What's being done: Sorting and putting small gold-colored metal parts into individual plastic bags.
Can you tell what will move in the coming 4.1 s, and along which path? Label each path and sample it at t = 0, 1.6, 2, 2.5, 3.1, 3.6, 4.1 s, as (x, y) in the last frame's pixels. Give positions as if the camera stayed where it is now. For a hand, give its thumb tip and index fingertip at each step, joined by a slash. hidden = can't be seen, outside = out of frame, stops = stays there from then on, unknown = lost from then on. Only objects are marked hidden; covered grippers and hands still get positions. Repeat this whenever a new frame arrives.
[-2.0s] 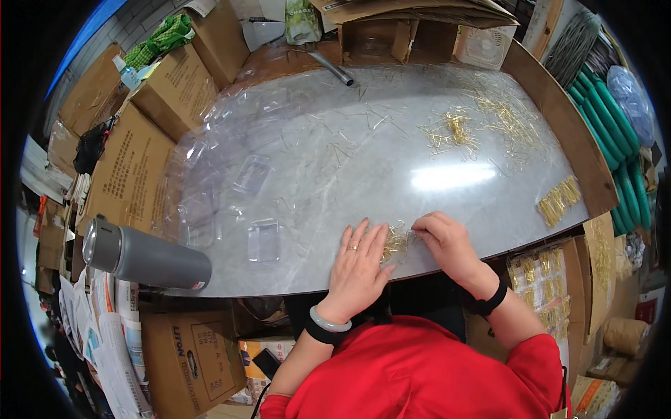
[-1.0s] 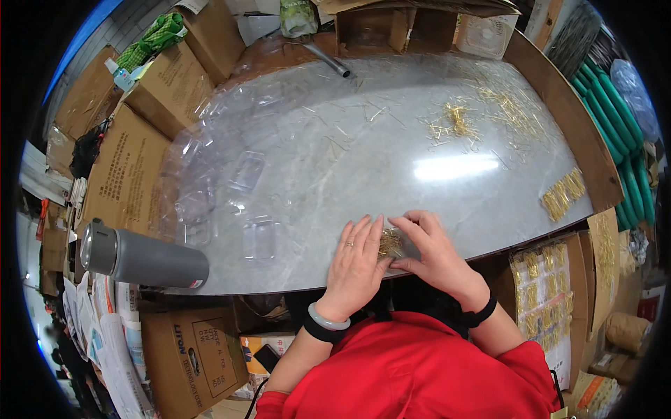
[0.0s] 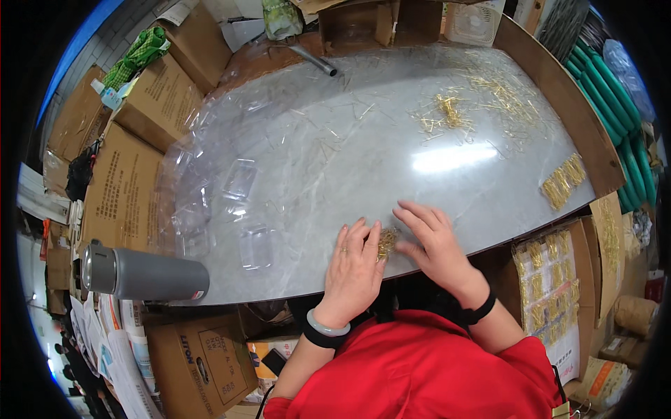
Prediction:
bunch of gold metal pins: (386, 244) (378, 245) (375, 247) (382, 243) (387, 245) (409, 238) (415, 235)
left hand: (381, 259)/(377, 222) (375, 255)/(367, 218) (371, 269)/(354, 226) (385, 265)/(374, 227) (383, 261)/(377, 226) (404, 261)/(391, 210) (399, 251)/(399, 217)
right hand: (406, 236)/(404, 214) (387, 257)/(382, 224) (387, 250)/(379, 224) (394, 251)/(383, 228) (390, 253)/(385, 233) (434, 228)/(427, 207) (434, 249)/(438, 238)

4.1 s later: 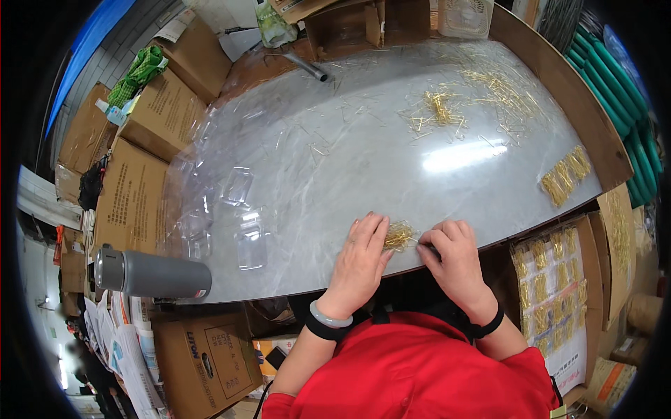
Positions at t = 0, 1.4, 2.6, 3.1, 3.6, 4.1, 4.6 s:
bunch of gold metal pins: (397, 236) (391, 240) (357, 235) (375, 229) stops
clear plastic blister tray: (251, 248) (251, 248) (251, 248) (300, 257) (329, 275) (337, 271) (354, 280)
left hand: (388, 252)/(386, 218) (401, 261)/(386, 219) (367, 256)/(355, 217) (291, 279)/(291, 273) (331, 284)/(305, 254) (343, 282)/(331, 271) (360, 288)/(353, 283)
right hand: (423, 250)/(426, 238) (413, 246)/(398, 217) (398, 240)/(388, 219) (384, 257)/(375, 233) (353, 295)/(350, 293) (359, 284)/(351, 272) (364, 288)/(358, 281)

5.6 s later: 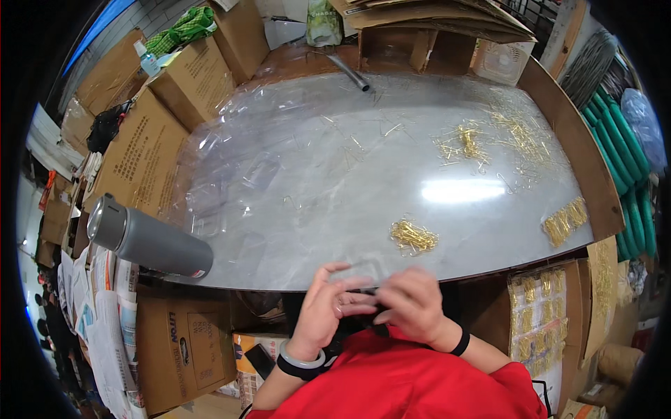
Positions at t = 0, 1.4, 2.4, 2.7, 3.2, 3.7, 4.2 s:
bunch of gold metal pins: (413, 237) (354, 287) (379, 258) (382, 260) (377, 258) (380, 261) (375, 260)
clear plastic blister tray: (366, 273) (358, 281) (382, 257) (383, 259) (379, 257) stops
left hand: (336, 275)/(345, 262) (340, 264)/(359, 257) (383, 276)/(372, 242) (383, 275)/(375, 243) (383, 274)/(373, 246) (384, 277)/(375, 248) (382, 280)/(369, 247)
right hand: (377, 309)/(384, 281) (369, 287)/(361, 272) (405, 256)/(400, 233) (405, 253)/(401, 242) (403, 261)/(395, 246) (399, 247)/(400, 243) (392, 254)/(395, 239)

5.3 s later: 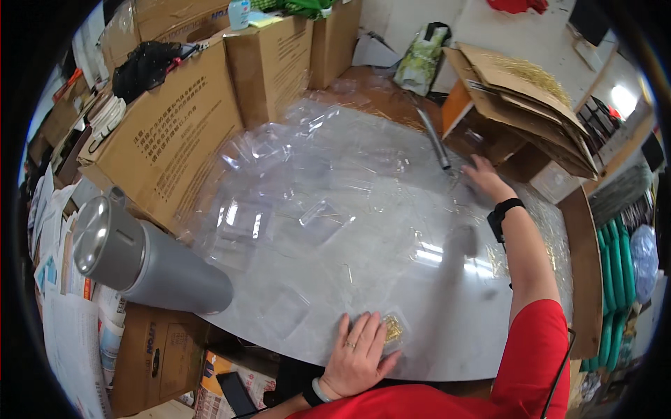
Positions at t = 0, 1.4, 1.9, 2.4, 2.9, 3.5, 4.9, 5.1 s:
bunch of gold metal pins: (390, 329) (394, 327) (393, 327) (392, 327) (390, 325) (387, 327) (373, 319) (373, 319)
clear plastic blister tray: (392, 330) (396, 327) (396, 326) (394, 327) (390, 325) (387, 328) (373, 320) (373, 320)
clear plastic blister tray: (386, 162) (386, 162) (384, 180) (414, 208) stops
bunch of gold metal pins: hidden (432, 292) (432, 292) (440, 300) (438, 312) (429, 315) (464, 337) (462, 339)
left hand: (395, 353)/(383, 326) (399, 348)/(385, 324) (399, 347)/(386, 323) (398, 347)/(386, 324) (396, 343)/(384, 321) (393, 341)/(381, 319) (408, 358)/(416, 327) (414, 360)/(427, 319)
right hand: (463, 169)/(472, 155) (384, 212)/(394, 185) (412, 204)/(397, 191) (422, 238)/(415, 214) (436, 280)/(432, 252) (428, 319)/(430, 280) (438, 358)/(454, 341) (447, 365)/(480, 325)

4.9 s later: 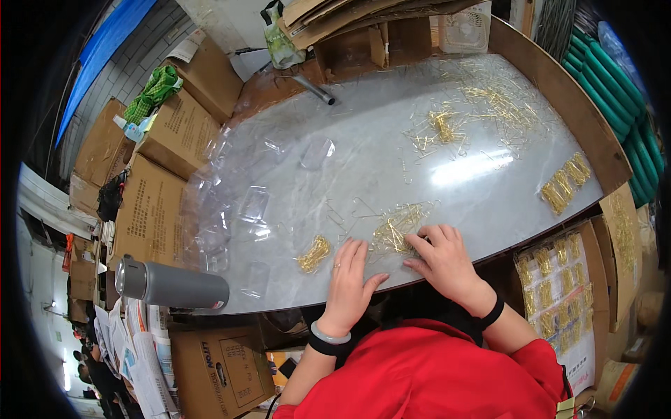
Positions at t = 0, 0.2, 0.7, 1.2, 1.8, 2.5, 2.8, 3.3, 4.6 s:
bunch of gold metal pins: (396, 228) (399, 231) (400, 236) (390, 251) (409, 246) (391, 258) (396, 252) (402, 254) (406, 248)
left hand: (382, 275)/(363, 243) (392, 275)/(372, 231) (404, 275)/(386, 236) (402, 271)/(378, 230) (409, 270)/(398, 233) (398, 269)/(384, 225) (402, 266)/(391, 232) (406, 265)/(402, 244) (407, 265)/(395, 233)
right hand: (410, 263)/(412, 238) (430, 265)/(432, 208) (411, 252)/(418, 213) (409, 263)/(394, 245) (427, 250)/(425, 227) (401, 264)/(390, 233) (412, 244)/(408, 225) (396, 214)/(392, 208) (454, 230)/(443, 215)

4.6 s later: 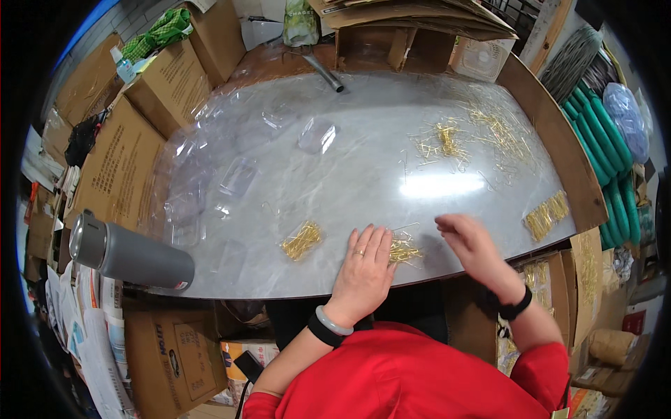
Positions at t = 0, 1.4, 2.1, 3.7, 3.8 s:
bunch of gold metal pins: (403, 249) (382, 258) (369, 263) (377, 255) (379, 255)
left hand: (392, 268)/(388, 233) (390, 267)/(372, 219) (352, 289)/(346, 262) (368, 263)/(363, 258) (371, 261)/(366, 257)
right hand: (446, 239)/(437, 223) (393, 271)/(388, 243) (382, 274)/(378, 246) (389, 279)/(384, 246) (389, 278)/(385, 246)

